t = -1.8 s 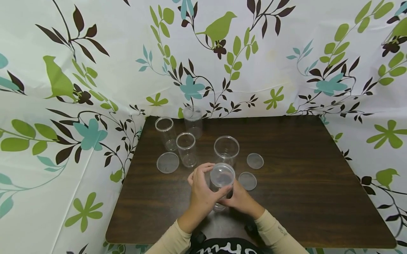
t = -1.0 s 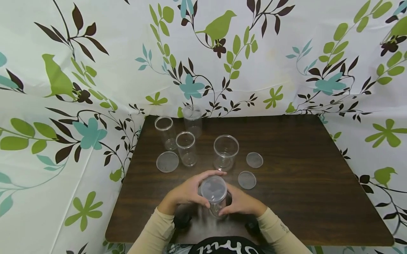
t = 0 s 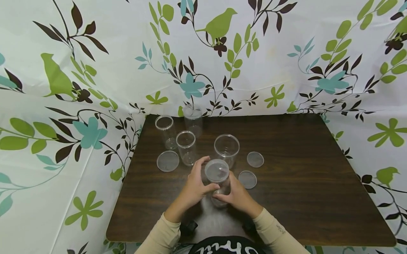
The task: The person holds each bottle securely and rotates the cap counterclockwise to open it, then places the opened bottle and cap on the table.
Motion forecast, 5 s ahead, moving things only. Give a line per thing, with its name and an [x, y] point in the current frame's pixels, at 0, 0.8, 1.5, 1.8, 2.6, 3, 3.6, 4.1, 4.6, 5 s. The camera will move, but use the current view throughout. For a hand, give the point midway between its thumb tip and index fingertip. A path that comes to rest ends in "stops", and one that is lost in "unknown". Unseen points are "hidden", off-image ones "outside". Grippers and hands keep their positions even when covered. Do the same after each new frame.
narrow clear plastic jar: [218, 188] [216, 201] [217, 186] [216, 199] [216, 190] [217, 187] [216, 209] [217, 188] [215, 188] [217, 203]
small translucent round lid: [217, 170] [213, 183] [215, 170] [216, 180] [214, 173] [212, 171] [213, 190] [213, 171] [213, 170] [216, 179]
left hand: [212, 172] [214, 185] [216, 173] [204, 173] [213, 176] [212, 172] [208, 185] [211, 175] [211, 172] [207, 179]
right hand: [216, 186] [213, 197] [217, 184] [213, 194] [213, 188] [214, 186] [214, 206] [212, 186] [212, 185] [214, 201]

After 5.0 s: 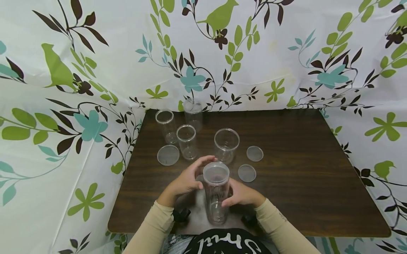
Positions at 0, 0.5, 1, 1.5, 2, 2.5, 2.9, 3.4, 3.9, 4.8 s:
narrow clear plastic jar: [217, 196] [217, 197] [219, 180] [223, 181] [223, 181] [223, 178] [224, 177] [226, 177] [227, 174] [256, 147]
small translucent round lid: [216, 172] [215, 173] [215, 164] [210, 158] [203, 160] [183, 165] [180, 172] [177, 174] stops
left hand: [207, 172] [216, 176] [216, 166] [211, 158] [200, 162] [185, 163] [179, 172] [176, 175] stops
right hand: [214, 194] [214, 193] [215, 177] [218, 179] [219, 180] [220, 179] [220, 178] [221, 178] [223, 175] [254, 146]

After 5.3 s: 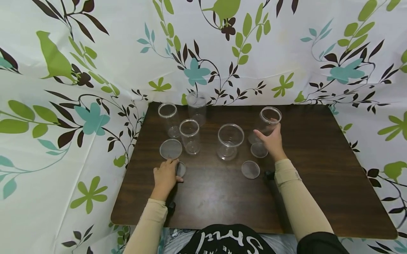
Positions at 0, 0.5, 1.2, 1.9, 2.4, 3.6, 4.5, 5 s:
large clear plastic jar: [197, 111] [197, 111] [197, 111] [197, 111] [198, 109] [193, 107] [176, 98] [153, 114]
large translucent round lid: [196, 99] [196, 99] [196, 99] [196, 99] [197, 99] [191, 94] [167, 84] [144, 94]
left hand: [178, 171] [178, 171] [175, 161] [181, 107] [187, 100] [189, 109] [160, 78] [133, 90]

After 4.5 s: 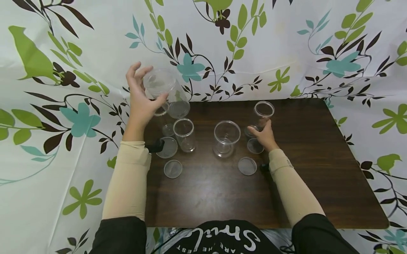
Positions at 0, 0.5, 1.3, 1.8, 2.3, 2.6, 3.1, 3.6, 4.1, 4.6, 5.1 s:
large clear plastic jar: [170, 96] [145, 115] [197, 170] [206, 180] [208, 178] [209, 181] [210, 182] [209, 182] [211, 190] [211, 188] [211, 181]
large translucent round lid: [160, 82] [135, 94] [201, 151] [211, 158] [215, 157] [217, 160] [217, 163] [217, 163] [221, 171] [219, 169] [218, 165]
left hand: [151, 76] [122, 90] [195, 150] [199, 159] [208, 173] [210, 176] [209, 177] [209, 178] [211, 186] [210, 184] [209, 178]
right hand: [257, 122] [267, 121] [223, 150] [212, 157] [216, 157] [216, 159] [213, 164] [214, 164] [217, 171] [215, 170] [215, 165]

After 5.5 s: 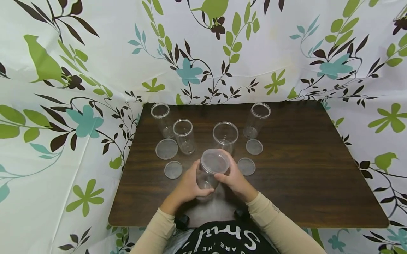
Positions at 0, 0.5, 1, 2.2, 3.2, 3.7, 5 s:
large clear plastic jar: [208, 179] [210, 187] [211, 187] [210, 186] [212, 179] [211, 187] [211, 185]
large translucent round lid: [215, 161] [219, 169] [219, 169] [219, 169] [219, 163] [219, 169] [219, 164]
left hand: [208, 177] [211, 187] [211, 185] [211, 183] [211, 175] [212, 183] [213, 181]

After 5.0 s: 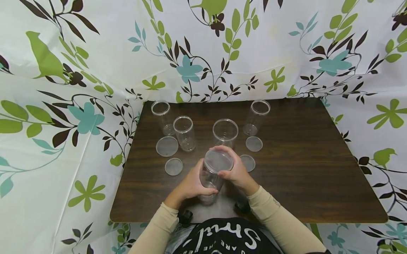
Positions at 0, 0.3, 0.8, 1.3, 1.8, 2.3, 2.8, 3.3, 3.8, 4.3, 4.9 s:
large clear plastic jar: [211, 181] [211, 182] [211, 184] [215, 180] [212, 170] [211, 174] [210, 176] [210, 185] [210, 181] [210, 176] [210, 189]
large translucent round lid: [219, 160] [219, 160] [219, 161] [223, 155] [219, 152] [217, 156] [217, 156] [217, 161] [215, 157] [217, 156] [216, 165]
left hand: [213, 177] [213, 178] [214, 181] [215, 173] [211, 166] [211, 171] [210, 173] [212, 181] [211, 175] [211, 171] [212, 188]
right hand: [216, 161] [214, 162] [215, 165] [221, 157] [219, 152] [214, 156] [214, 157] [214, 163] [218, 156] [214, 155] [213, 167]

